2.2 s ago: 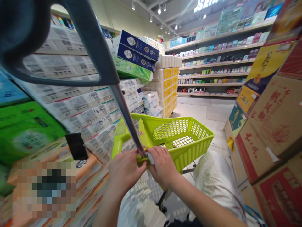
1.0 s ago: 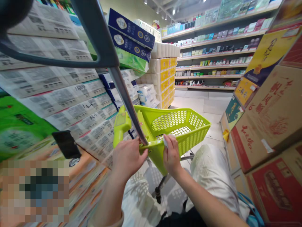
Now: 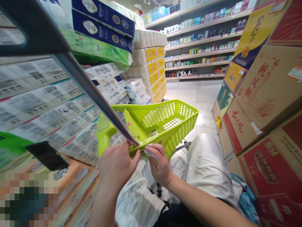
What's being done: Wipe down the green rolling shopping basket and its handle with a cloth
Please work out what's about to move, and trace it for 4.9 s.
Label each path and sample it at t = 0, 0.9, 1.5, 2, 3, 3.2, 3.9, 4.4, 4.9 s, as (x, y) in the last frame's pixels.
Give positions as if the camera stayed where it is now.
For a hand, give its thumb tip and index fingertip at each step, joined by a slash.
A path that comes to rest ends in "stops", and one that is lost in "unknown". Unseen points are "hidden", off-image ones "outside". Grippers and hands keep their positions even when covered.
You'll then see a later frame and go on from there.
small white cloth: (149, 153) (150, 155) (157, 156) (163, 144) (167, 141) (166, 144) (158, 143) (153, 143) (156, 140)
left hand: (137, 149)/(131, 144) (138, 150)/(132, 147) (138, 149)/(131, 146) (138, 148)/(131, 146) (138, 150)/(131, 145) (138, 150)/(131, 146) (137, 151)/(132, 147) (146, 154)/(143, 141) (154, 150)/(155, 132)
right hand: (153, 158)/(146, 150) (151, 158)/(149, 154) (155, 157)/(156, 153) (161, 143)/(164, 141) (170, 143)/(166, 141) (169, 146)/(164, 144) (162, 147)/(157, 146) (158, 149)/(154, 145) (158, 147)/(153, 144)

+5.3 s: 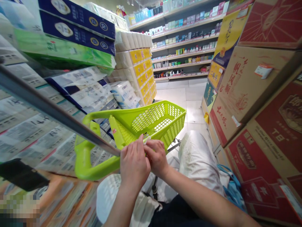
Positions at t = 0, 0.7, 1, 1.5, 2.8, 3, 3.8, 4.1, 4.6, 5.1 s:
small white cloth: (146, 141) (147, 144) (167, 130) (156, 135) (151, 137) (142, 139) (150, 135) (142, 144) (144, 142) (148, 139)
left hand: (142, 156)/(143, 136) (140, 156)/(143, 137) (140, 156)/(143, 136) (138, 156)/(142, 137) stops
right hand: (148, 150)/(142, 147) (152, 148)/(146, 145) (169, 134)/(164, 130) (159, 139)/(155, 138) (151, 138)/(148, 133) (144, 141)/(141, 137) (153, 140)/(146, 134) (147, 149)/(139, 139) (148, 143)/(141, 139) (150, 142)/(144, 139)

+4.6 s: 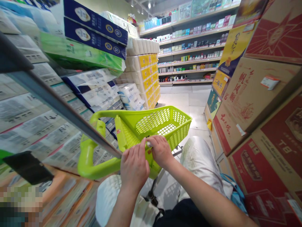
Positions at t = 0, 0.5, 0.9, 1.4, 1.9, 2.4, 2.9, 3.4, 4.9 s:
small white cloth: (149, 144) (153, 141) (149, 143) (154, 139) (158, 137) (158, 136) (158, 135) (159, 135) (163, 138)
left hand: (141, 158)/(146, 139) (142, 158)/(146, 139) (143, 157)/(147, 139) (142, 157)/(147, 142) (139, 154)/(146, 140) (139, 152)/(145, 140) (139, 152)/(144, 140) (138, 151)/(144, 140) (146, 151)/(146, 140)
right hand: (153, 145)/(146, 141) (154, 144)/(149, 140) (153, 145)/(147, 141) (156, 141)/(151, 137) (159, 138)/(154, 133) (159, 138)/(153, 134) (158, 138)/(153, 133) (160, 137)/(154, 133) (165, 139)/(159, 135)

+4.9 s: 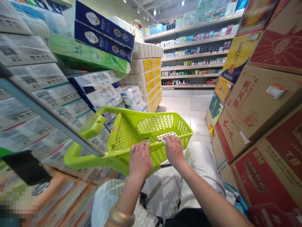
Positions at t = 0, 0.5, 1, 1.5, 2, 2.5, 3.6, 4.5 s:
small white cloth: (165, 142) (160, 146) (157, 146) (154, 147) (153, 148) (152, 148) (160, 148) (167, 147)
left hand: (148, 156)/(149, 144) (146, 157)/(147, 145) (146, 157)/(147, 146) (146, 157)/(147, 146) (146, 157)/(146, 147) (146, 157)/(147, 147) (146, 159)/(146, 148) (144, 160)/(145, 150)
right hand: (167, 143)/(162, 139) (163, 146)/(157, 142) (161, 147)/(155, 144) (158, 148)/(152, 143) (157, 148)/(151, 145) (156, 148)/(151, 145) (162, 149)/(156, 146) (169, 148)/(163, 144)

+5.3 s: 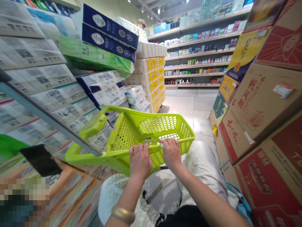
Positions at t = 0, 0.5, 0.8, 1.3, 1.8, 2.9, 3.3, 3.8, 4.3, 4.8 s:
small white cloth: (162, 146) (172, 143) (176, 144) (162, 149) (161, 150) (160, 152) (173, 155) (174, 156) (170, 157) (165, 158)
left hand: (146, 156)/(147, 146) (148, 152)/(149, 139) (160, 155)/(162, 140) (156, 156)/(157, 143) (156, 158)/(156, 144) (157, 159)/(158, 146) (157, 160)/(158, 147) (156, 161)/(157, 148) stops
right hand: (167, 146)/(161, 142) (175, 143)/(169, 140) (180, 146)/(173, 142) (166, 149)/(160, 146) (165, 150)/(159, 147) (164, 152)/(159, 147) (177, 156)/(169, 149) (178, 158)/(170, 151) (174, 158)/(166, 153) (170, 158)/(162, 153)

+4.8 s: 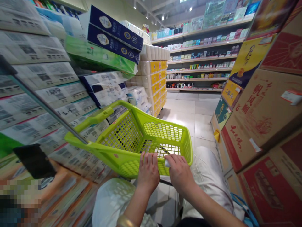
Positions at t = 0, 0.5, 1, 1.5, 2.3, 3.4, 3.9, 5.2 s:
green shopping cart: (141, 143) (140, 142) (140, 142) (140, 142) (141, 143) (145, 145) (149, 139) (160, 133)
small white cloth: (167, 163) (162, 163) (159, 163) (169, 164) (164, 165) (188, 176) (175, 175) (184, 166)
left hand: (155, 168)/(158, 154) (155, 167)/(157, 154) (155, 167)/(157, 155) (155, 168)/(157, 155) (153, 169)/(156, 156) (154, 172)/(160, 162) (145, 164)/(152, 154) (170, 172)/(176, 164)
right hand: (172, 164)/(164, 158) (167, 164)/(160, 158) (163, 163)/(157, 159) (174, 166)/(166, 158) (171, 167)/(162, 160) (194, 178)/(181, 169) (183, 179)/(170, 165) (189, 167)/(178, 158)

